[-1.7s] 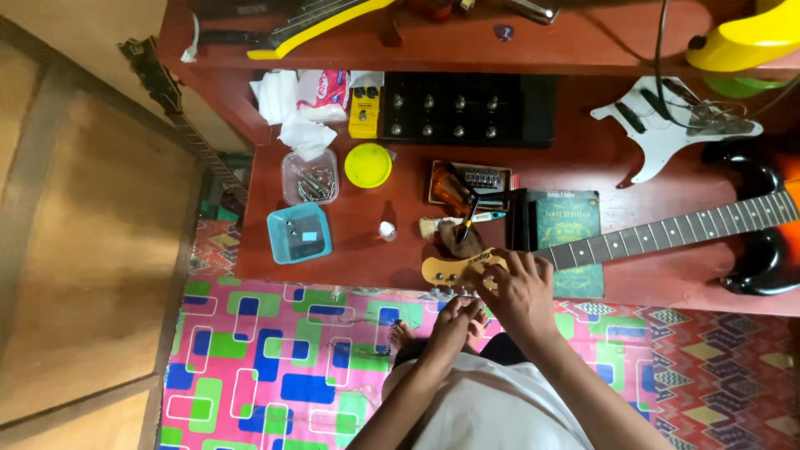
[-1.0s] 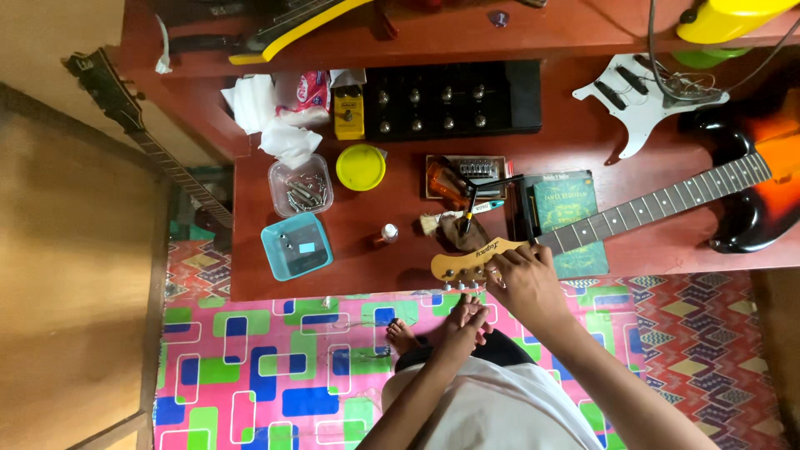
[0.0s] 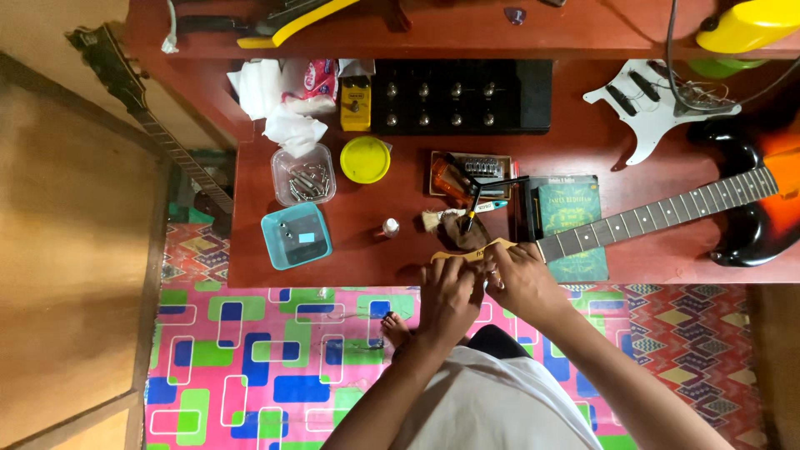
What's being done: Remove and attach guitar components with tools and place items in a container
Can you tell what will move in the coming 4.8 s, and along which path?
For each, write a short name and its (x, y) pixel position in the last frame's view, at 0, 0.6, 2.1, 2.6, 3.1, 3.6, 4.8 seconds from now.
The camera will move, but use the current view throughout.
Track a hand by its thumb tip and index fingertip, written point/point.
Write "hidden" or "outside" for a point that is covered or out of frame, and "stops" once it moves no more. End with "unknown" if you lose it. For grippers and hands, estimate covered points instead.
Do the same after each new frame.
black Y-shaped socket wrench with yellow band: (478, 190) (478, 190) (478, 190) (478, 190) (478, 190) (476, 167) (490, 268)
left hand: (480, 277)/(477, 277) (493, 272)/(489, 273) (279, 244)/(286, 247) (263, 252)/(262, 253) (265, 248)/(262, 248) (453, 263)/(446, 263) (397, 222)/(438, 260)
right hand: (489, 282)/(493, 265) (504, 272)/(514, 244) (280, 250)/(259, 236) (314, 232)/(308, 239) (428, 170)/(451, 163) (482, 174)/(480, 158) (519, 268)/(508, 256)

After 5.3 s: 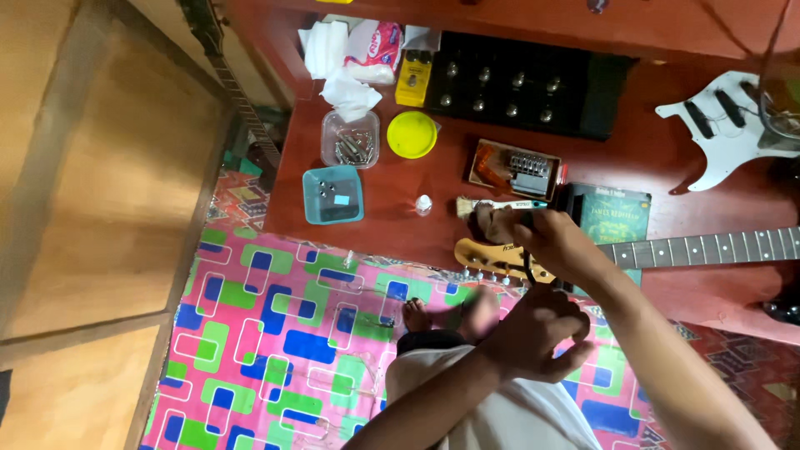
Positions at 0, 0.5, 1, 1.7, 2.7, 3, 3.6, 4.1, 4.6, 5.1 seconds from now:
black Y-shaped socket wrench with yellow band: (528, 262) (521, 214) (533, 251) (505, 227) (502, 222) (527, 233) (480, 223) (489, 181) (490, 178) (482, 177)
left hand: (591, 344)/(575, 344) (505, 212)/(525, 190) (484, 237)/(484, 199) (483, 175)/(500, 181) (497, 280)/(484, 277) (505, 271)/(502, 259) (503, 241)/(486, 238) (504, 224)/(488, 222) (511, 228)/(500, 222) (492, 225)/(496, 204)
right hand: (518, 230)/(535, 242) (517, 242)/(509, 222) (561, 239)/(552, 252) (503, 239)/(506, 244) (509, 249)/(504, 257) (553, 294)/(537, 300) (500, 267)/(504, 264) (497, 270)/(500, 261) (503, 268)/(508, 260) (498, 271)/(501, 261)

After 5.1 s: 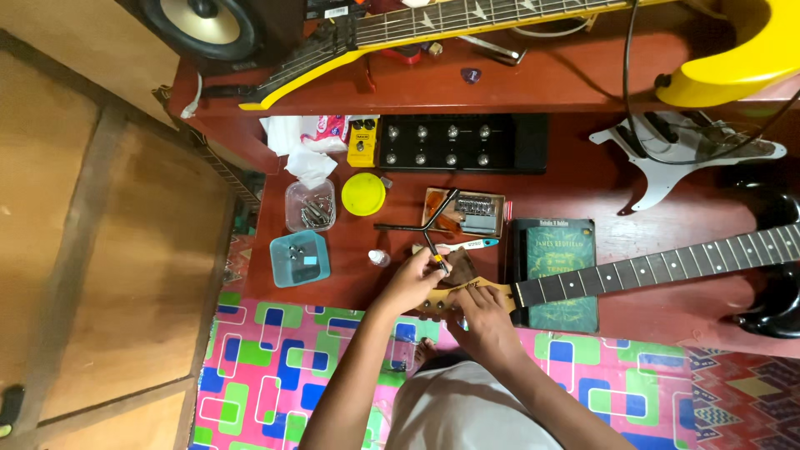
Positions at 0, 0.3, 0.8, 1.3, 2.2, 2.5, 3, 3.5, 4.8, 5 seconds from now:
black Y-shaped socket wrench with yellow band: (424, 229) (436, 223) (421, 217) (439, 219) (417, 209) stops
left hand: (442, 272)/(445, 250) (455, 269)/(447, 257) (443, 258)/(434, 244) (443, 260)/(434, 248) (435, 316)/(439, 306) (436, 315)/(439, 306) (440, 312)/(436, 310) (441, 311)/(436, 310) (443, 313)/(441, 305) (445, 313)/(442, 305)
right hand: (453, 316)/(451, 307) (457, 310)/(450, 310) (456, 311)/(448, 301) (455, 309)/(452, 297) (449, 315)/(448, 303) (445, 311)/(447, 299) (445, 311)/(445, 304) (455, 313)/(449, 293) (462, 321)/(471, 306) (465, 317)/(477, 305)

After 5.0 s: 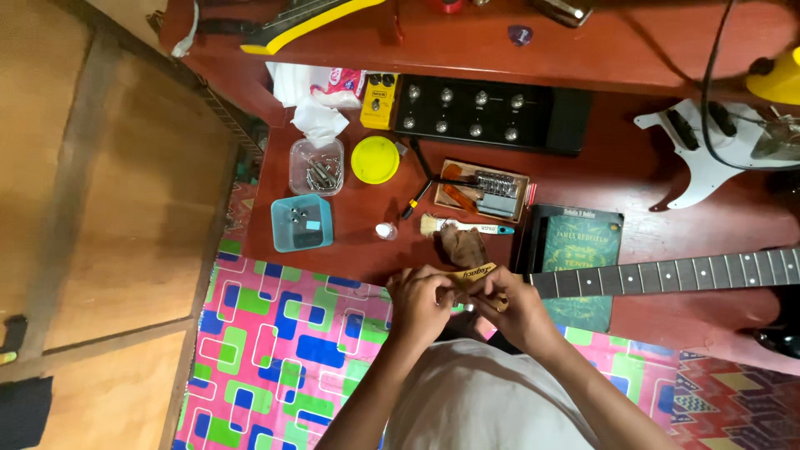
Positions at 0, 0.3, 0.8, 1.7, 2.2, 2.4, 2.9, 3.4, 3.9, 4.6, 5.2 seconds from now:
small metal tuner bushing with washer: hidden (464, 300) (484, 304) (319, 279) (241, 267) (232, 265) (231, 251) (265, 232) hidden hidden hidden
left hand: (452, 297)/(449, 288) (459, 291)/(460, 290) (478, 304)/(477, 302) (309, 283)/(318, 269) (232, 271)/(238, 266) (224, 272)/(224, 264) (224, 252)/(235, 250) (250, 235)/(252, 234) (267, 246)/(259, 234) (332, 272)/(333, 271) (425, 279)/(417, 265)
right hand: (473, 304)/(488, 294) (472, 306)/(491, 303) (495, 319)/(527, 325) (332, 302)/(354, 305) (244, 279)/(254, 272) (238, 275)/(238, 266) (229, 257)/(232, 254) (264, 237)/(271, 234) (315, 224)/(315, 230) (460, 198)/(475, 174) (440, 185)/(444, 180)

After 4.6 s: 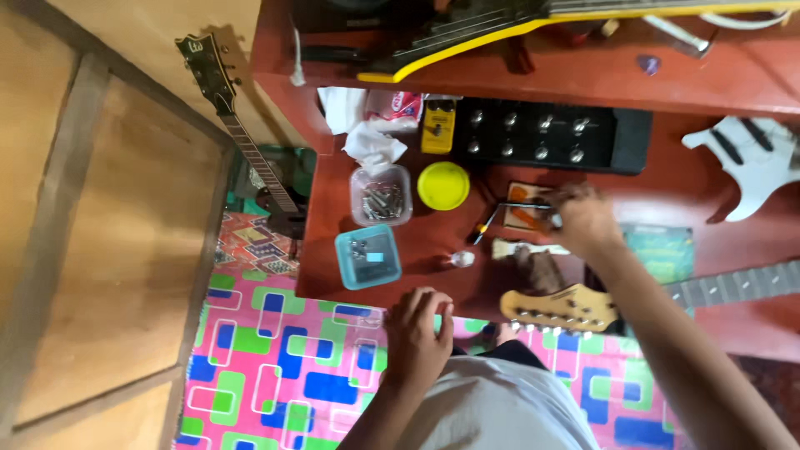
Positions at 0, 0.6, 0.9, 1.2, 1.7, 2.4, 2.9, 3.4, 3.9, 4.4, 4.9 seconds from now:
black Y-shaped socket wrench with yellow band: (500, 204) (503, 198) (614, 242) (597, 298) (577, 333) (569, 331) (580, 325) (568, 315) (561, 334) (564, 303) (576, 305)
left hand: (448, 308)/(448, 306) (527, 307)/(517, 292) (518, 310)/(520, 290) (583, 298)/(573, 264) (557, 270)/(553, 310) (532, 267)/(524, 306) (639, 395)/(623, 402) (534, 286)/(550, 261) (602, 374)/(546, 325) (514, 241)/(527, 234) (568, 334)/(583, 337)
right hand: (536, 220)/(543, 196) (520, 208)/(517, 203) (643, 266)/(616, 253) (616, 337)/(604, 319) (587, 357)/(582, 333) (598, 337)/(573, 335) (555, 283)/(566, 304) (563, 326)/(576, 311) (542, 303)/(538, 304) (564, 343)/(559, 293) (566, 278)/(562, 282)

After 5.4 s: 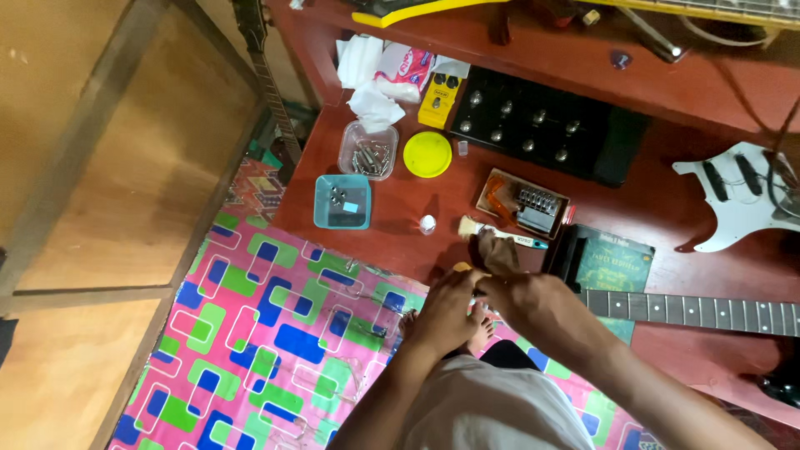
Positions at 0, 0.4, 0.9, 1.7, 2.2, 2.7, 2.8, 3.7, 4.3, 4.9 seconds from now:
black Y-shaped socket wrench with yellow band: (479, 292) (473, 296) (473, 256) (492, 208) (477, 205) (467, 204) (469, 203) (461, 203) stops
left hand: (479, 303)/(488, 279) (477, 291)/(487, 286) (489, 271)/(472, 267) (498, 258)/(480, 248) (484, 249)/(484, 233) (477, 235)/(475, 231) (482, 220)/(482, 227) (466, 226)/(465, 226) (458, 293)/(455, 260) (459, 294)/(461, 266)
right hand: (492, 298)/(492, 300) (492, 347)/(484, 336) (479, 290)/(485, 289) (481, 292)/(482, 286) (481, 288)/(485, 289) (484, 290)/(484, 284) (480, 288)/(487, 277) (482, 285)/(491, 279) (479, 292)/(486, 276) (475, 286)/(487, 281)

